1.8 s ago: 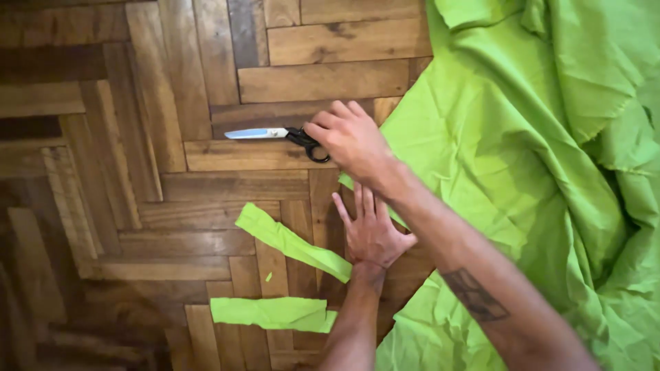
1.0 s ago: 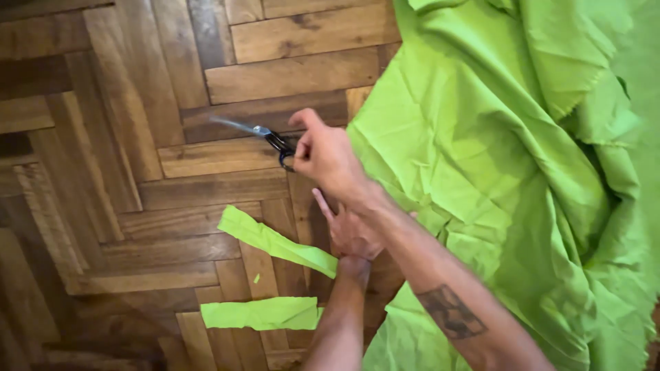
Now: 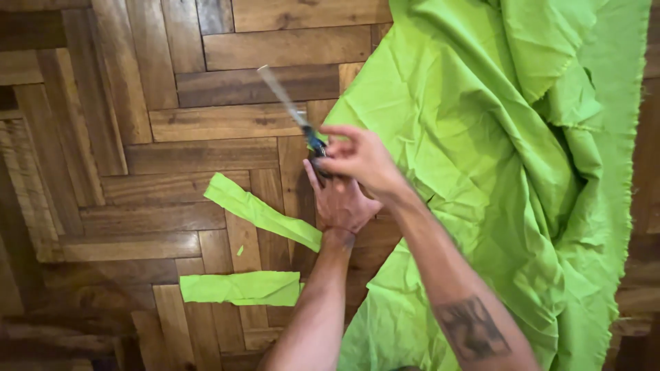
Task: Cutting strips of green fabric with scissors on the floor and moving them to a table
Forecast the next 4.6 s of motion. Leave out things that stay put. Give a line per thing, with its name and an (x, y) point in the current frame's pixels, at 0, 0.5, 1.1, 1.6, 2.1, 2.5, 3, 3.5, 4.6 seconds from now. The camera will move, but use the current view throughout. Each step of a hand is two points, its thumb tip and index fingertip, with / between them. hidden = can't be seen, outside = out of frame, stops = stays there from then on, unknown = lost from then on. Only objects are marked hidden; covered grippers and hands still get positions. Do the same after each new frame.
black-handled scissors: (305, 128) (490, 249) (473, 242) (481, 233) (473, 225) (474, 223) (471, 216) (463, 209) (446, 194)
left hand: (374, 184)/(354, 152) (416, 204)/(368, 165) stops
right hand: (319, 173)/(324, 132) (494, 283)/(467, 275) (492, 264)/(486, 275) (500, 261)/(499, 268) (490, 255)/(482, 250) (499, 257)/(480, 247) (500, 251)/(482, 241) (489, 241)/(468, 230) (471, 227)/(462, 224)

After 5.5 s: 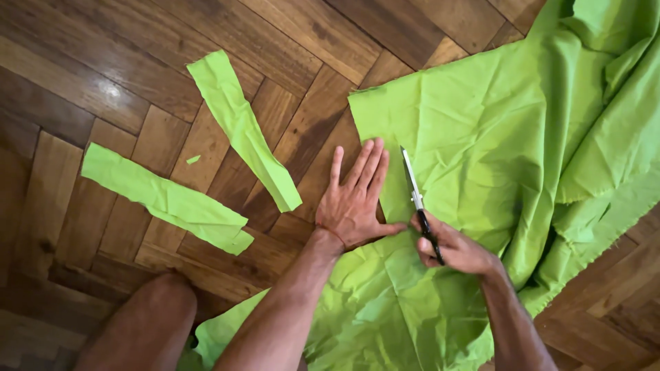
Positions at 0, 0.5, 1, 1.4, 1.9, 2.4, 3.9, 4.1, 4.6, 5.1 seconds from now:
black-handled scissors: (419, 203) (415, 190) (419, 190) (412, 175) (413, 168) (410, 151) (392, 243) (346, 259) (319, 246) (307, 263)
green fabric strip with lengthwise crease: (243, 132) (243, 132) (243, 132) (243, 132) (243, 132) (243, 132) (243, 132) (243, 132) (243, 132) (228, 95)
smooth green fabric strip: hidden hidden hidden hidden hidden (379, 146) (373, 163) stops
left hand: (407, 226)/(387, 153) (403, 224)/(388, 150) (405, 220)/(388, 149) (407, 218)/(387, 148) (407, 217)/(387, 147) (406, 216)/(387, 147) (332, 201)/(338, 165) (165, 165)/(145, 146) (100, 180)/(82, 169) (101, 200)/(95, 182)
right hand: (419, 244)/(413, 238) (414, 228)/(411, 224) (418, 227)/(416, 223) (408, 214)/(407, 210) (408, 205)/(404, 201) (404, 187)/(400, 184) (336, 274)/(364, 262) (307, 300)/(331, 283) (284, 272)/(305, 268) (246, 154)/(252, 149)

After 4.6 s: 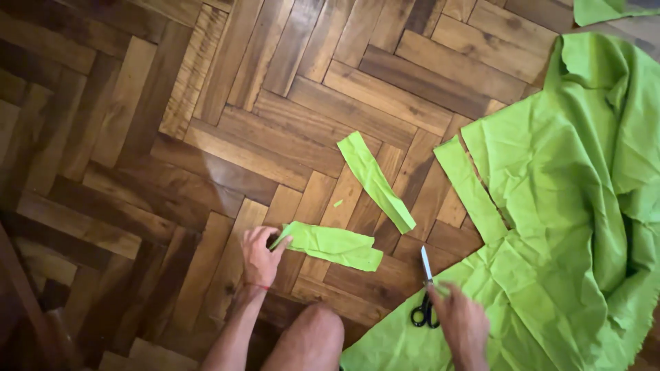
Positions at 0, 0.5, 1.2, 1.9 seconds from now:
black-handled scissors: (428, 288) (422, 306) stops
green fabric strip with lengthwise crease: (375, 182) (367, 164) (428, 212) (455, 206)
wrinkled green fabric strip: (325, 242) (324, 250) (323, 254) (342, 245)
green fabric strip: (336, 254) (334, 261) (344, 267) (353, 256)
left hand: (289, 237)/(277, 232) (286, 254)/(281, 242) (399, 181)/(392, 171) (330, 218)/(313, 196)
right hand: (429, 290)/(442, 287) (389, 198)/(395, 192) (450, 237)/(463, 229) (437, 251)/(451, 248)

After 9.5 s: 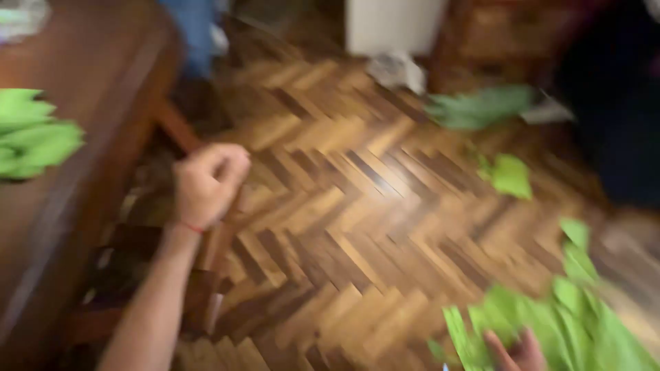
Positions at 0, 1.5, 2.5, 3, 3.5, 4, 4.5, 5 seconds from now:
green fabric strip with lengthwise crease: (457, 335) (457, 335) (389, 279) (380, 279) stops
green fabric strip: hidden (427, 305) (367, 259) (367, 259) (367, 259) (359, 265) stops
smooth green fabric strip: hidden (474, 322) (422, 293) (427, 316) stops
left hand: (247, 167)/(248, 163) (453, 343)/(459, 329) (405, 309)/(410, 292) (400, 305)/(405, 290) (392, 294)/(395, 274) (361, 288)/(367, 267) (359, 272)/(361, 254) (344, 249)/(344, 238)
right hand: (484, 338)/(493, 327) (481, 340)/(486, 333) (418, 305)/(430, 291) (420, 323)/(439, 304) (418, 333)/(437, 304) (420, 337)/(441, 305) stops

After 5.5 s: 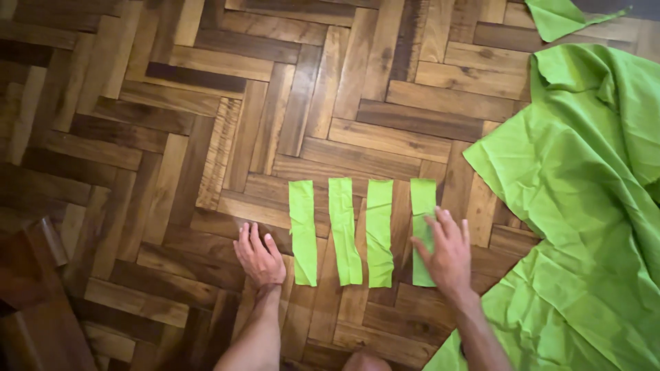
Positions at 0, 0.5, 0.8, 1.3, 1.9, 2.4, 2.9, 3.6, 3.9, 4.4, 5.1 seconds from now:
wrinkled green fabric strip: (379, 233) (371, 228) (367, 223) (366, 220) (381, 256) (365, 234) stops
green fabric strip: (303, 233) (303, 233) (303, 233) (303, 233) (303, 233) (303, 233) (307, 236) (319, 233) (321, 231) (320, 234) (313, 229)
smooth green fabric strip: (423, 232) (423, 232) (423, 232) (423, 232) (423, 232) (423, 232) (418, 234) (390, 235) (388, 235) (389, 235) (387, 225)
left hand: (268, 234)/(256, 222) (265, 234)/(253, 221) (267, 235)/(251, 222) (266, 235)/(249, 222) (264, 233)/(250, 220) (275, 234)/(260, 218) (307, 262)/(304, 231) (316, 262)/(318, 233) (313, 258)/(319, 232) (318, 265)/(315, 230) (333, 279)/(326, 241)
right hand: (405, 243)/(419, 217) (368, 267)/(372, 222) (356, 254)/(359, 220) (335, 268)/(337, 221) (371, 274)/(378, 246) (363, 267)/(360, 220) (416, 263)/(408, 223) (386, 271)/(381, 228) (383, 275)/(381, 229) (369, 274)/(379, 228) (360, 269)/(364, 234)

